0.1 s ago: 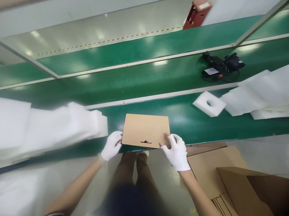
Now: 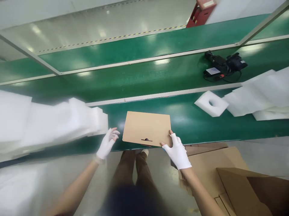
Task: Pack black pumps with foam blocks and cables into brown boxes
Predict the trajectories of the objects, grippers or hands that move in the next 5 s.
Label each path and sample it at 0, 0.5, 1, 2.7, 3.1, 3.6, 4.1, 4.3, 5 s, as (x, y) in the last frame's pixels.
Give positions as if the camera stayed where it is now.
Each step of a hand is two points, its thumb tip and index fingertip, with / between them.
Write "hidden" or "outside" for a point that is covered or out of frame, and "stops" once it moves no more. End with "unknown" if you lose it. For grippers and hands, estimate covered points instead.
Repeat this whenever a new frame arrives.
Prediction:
brown cardboard box: (147, 129) (149, 128) (150, 129) (148, 116) (147, 113) (148, 115) (148, 114) (148, 114) (150, 112)
left hand: (120, 136)/(120, 127) (128, 138)/(130, 127) (131, 141)/(130, 133) (140, 126)/(139, 118) (141, 125)/(140, 119) (141, 126)/(137, 119) (141, 127)/(137, 118) (141, 127)/(137, 119) (143, 103)/(140, 94)
right hand: (164, 142)/(170, 131) (166, 141)/(168, 131) (165, 143)/(164, 137) (171, 130)/(173, 116) (150, 127)/(153, 115) (144, 130)/(144, 124) (145, 126)/(144, 125) (145, 127)/(143, 126) (146, 126)/(145, 123)

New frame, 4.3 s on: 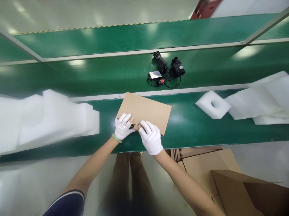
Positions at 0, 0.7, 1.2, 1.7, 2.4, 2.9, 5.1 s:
brown cardboard box: (145, 114) (149, 109) (147, 109) (144, 109) (144, 110) (140, 110) (153, 87)
left hand: (137, 129)/(133, 119) (140, 102)/(138, 90) (145, 99)/(139, 96) (141, 100)/(136, 98) (143, 102)/(138, 98) (144, 107)/(141, 100) (130, 100)/(136, 102)
right hand: (141, 130)/(140, 128) (142, 128)/(142, 125) (142, 126)/(142, 123) (145, 128)/(156, 118) (152, 129)/(150, 115) (149, 130)/(146, 113) (172, 96)/(166, 101)

